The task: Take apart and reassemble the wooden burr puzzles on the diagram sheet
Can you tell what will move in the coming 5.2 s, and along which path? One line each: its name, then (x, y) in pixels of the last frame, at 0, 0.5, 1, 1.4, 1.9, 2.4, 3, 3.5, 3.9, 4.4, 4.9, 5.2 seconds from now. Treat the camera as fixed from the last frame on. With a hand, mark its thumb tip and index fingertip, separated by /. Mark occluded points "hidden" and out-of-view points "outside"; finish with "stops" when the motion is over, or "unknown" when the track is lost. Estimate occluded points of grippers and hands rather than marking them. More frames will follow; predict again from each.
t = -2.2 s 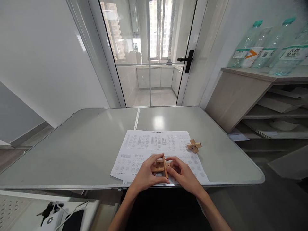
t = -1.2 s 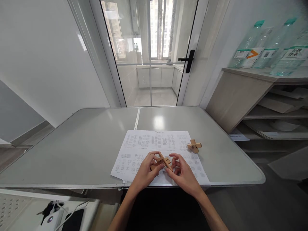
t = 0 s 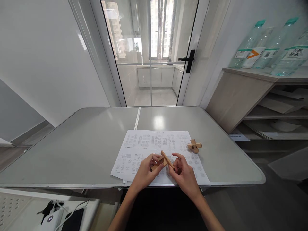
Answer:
flat slotted wooden puzzle piece: (160, 165) (162, 164) (162, 162) (162, 163) (162, 165) (164, 167) (162, 163) (163, 161) (165, 164) stops
left hand: (164, 164)/(161, 165) (164, 165)/(157, 168) (164, 162)/(162, 162) (161, 160)/(161, 162) (159, 157)/(160, 163) (160, 160)/(160, 165) (158, 157)/(158, 164) (159, 157)/(159, 163) (161, 159)/(162, 164) (161, 160)/(163, 166) (160, 158)/(160, 165) (159, 158)/(160, 164)
right hand: (171, 166)/(171, 156) (171, 165)/(171, 157) (172, 160)/(173, 157) (170, 160)/(169, 159) (171, 161)/(170, 158) (172, 162)/(170, 158) (171, 161)/(170, 158) (168, 166)/(173, 149) (162, 177)/(169, 150) (164, 175)/(168, 152) stops

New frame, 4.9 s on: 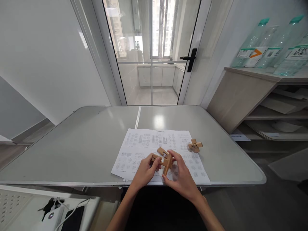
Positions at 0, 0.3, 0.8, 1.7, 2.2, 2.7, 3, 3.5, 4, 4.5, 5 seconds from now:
flat slotted wooden puzzle piece: (164, 153) (164, 153) (164, 153) (164, 153) (164, 153) (164, 153) (164, 153) (164, 154) (161, 158) (162, 161) (165, 165)
flat notched wooden puzzle piece: (159, 160) (159, 160) (159, 159) (159, 159) (159, 159) (155, 156) (157, 160) (155, 161) (155, 162) (157, 164) (159, 168)
flat slotted wooden puzzle piece: (167, 165) (168, 164) (168, 164) (169, 165) (169, 164) (176, 163) (178, 162) (176, 161) hidden hidden hidden
left hand: (161, 157)/(161, 164) (160, 157)/(160, 163) (160, 157)/(160, 163) (159, 156)/(158, 164) (158, 156)/(157, 163) (153, 152)/(154, 158) (157, 154)/(154, 162) (156, 156)/(153, 156) (154, 156)/(152, 151) (168, 168)/(166, 152) (170, 173)/(169, 155)
right hand: (165, 174)/(169, 151) (166, 173)/(169, 151) (166, 173)/(169, 151) (168, 174)/(169, 152) (167, 174)/(170, 152) (175, 163)/(171, 153) (175, 160)/(172, 152) (173, 161)/(170, 152) (171, 164)/(165, 155) (173, 162)/(168, 153) (171, 159)/(168, 149)

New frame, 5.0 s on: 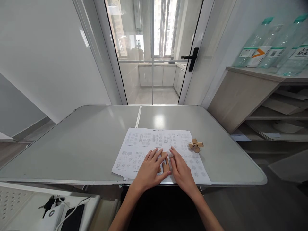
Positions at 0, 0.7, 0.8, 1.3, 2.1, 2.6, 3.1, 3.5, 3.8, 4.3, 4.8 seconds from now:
flat slotted wooden puzzle piece: (166, 164) (174, 162) (175, 162) (162, 151) (151, 144) (144, 139) (142, 137) stops
flat notched wooden puzzle piece: (159, 167) (170, 164) (171, 164) (158, 153) (148, 147) (141, 142) (139, 141) stops
left hand: (171, 173)/(170, 154) (180, 177)/(182, 158) (180, 173)/(181, 156) (168, 159)/(162, 143) (153, 146)/(148, 136) (147, 141)/(142, 134) (158, 153)/(157, 142) (166, 165)/(167, 155) (164, 164)/(166, 155) stops
right hand: (172, 159)/(169, 149) (180, 154)/(177, 147) (180, 154)/(177, 147) (177, 156)/(177, 148) (176, 158)/(174, 152) (175, 158)/(173, 153) (179, 154)/(178, 151) (194, 150)/(194, 147) (196, 149)/(200, 147) (198, 150)/(206, 145) (195, 148)/(202, 143)

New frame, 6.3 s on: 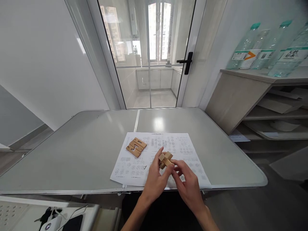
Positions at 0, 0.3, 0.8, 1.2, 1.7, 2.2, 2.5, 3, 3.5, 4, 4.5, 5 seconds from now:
pale notched wooden puzzle bar: (166, 160) (166, 163) (171, 171) (171, 171) (172, 174) (174, 176) (175, 178) (158, 162) (154, 159) stops
pale notched wooden puzzle bar: hidden hidden (172, 168) (172, 166) (174, 170) (177, 174) (179, 177) (188, 164) (175, 160) (165, 166) (162, 167) (155, 165)
pale notched wooden puzzle bar: hidden hidden (166, 171) (166, 170) (167, 175) (169, 176) (170, 179) (181, 161) (173, 157) (162, 162) (161, 163) (163, 173)
left hand: (172, 164)/(164, 147) (172, 169)/(164, 151) (178, 184)/(172, 162) (177, 183)/(171, 162) (179, 188)/(173, 164) (180, 190)/(176, 164) (181, 193)/(178, 165) (162, 169)/(159, 152) (157, 166)/(154, 150) (171, 181)/(165, 152) (168, 178)/(161, 156) (156, 165)/(155, 152)
right hand: (174, 169)/(170, 163) (175, 165)/(171, 160) (176, 163)/(175, 172) (177, 164)/(174, 171) (176, 165)/(174, 177) (177, 167)/(174, 177) (177, 168)/(175, 177) (189, 159)/(189, 168) (181, 156)/(180, 160) (171, 163)/(170, 164) (168, 166)/(168, 168) (165, 176)/(163, 175)

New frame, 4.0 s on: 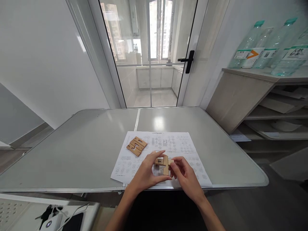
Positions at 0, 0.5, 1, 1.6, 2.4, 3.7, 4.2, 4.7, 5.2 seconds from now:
pale notched wooden puzzle bar: (154, 159) (154, 160) (154, 160) (154, 160) (145, 150) stops
pale notched wooden puzzle bar: (166, 166) (163, 167) (156, 164) (150, 159) (141, 152) stops
pale notched wooden puzzle bar: (163, 162) (162, 163) (164, 172) (165, 155) (149, 152) stops
left hand: (171, 180)/(166, 151) (168, 178)/(162, 155) (156, 165)/(156, 152) (154, 165)/(150, 150) (143, 157)/(147, 146) (150, 170)/(154, 176) stops
right hand: (172, 162)/(171, 163) (169, 165)/(169, 168) (166, 175)/(163, 174) (166, 159)/(169, 160) (153, 167)/(148, 157) (168, 164)/(166, 166) stops

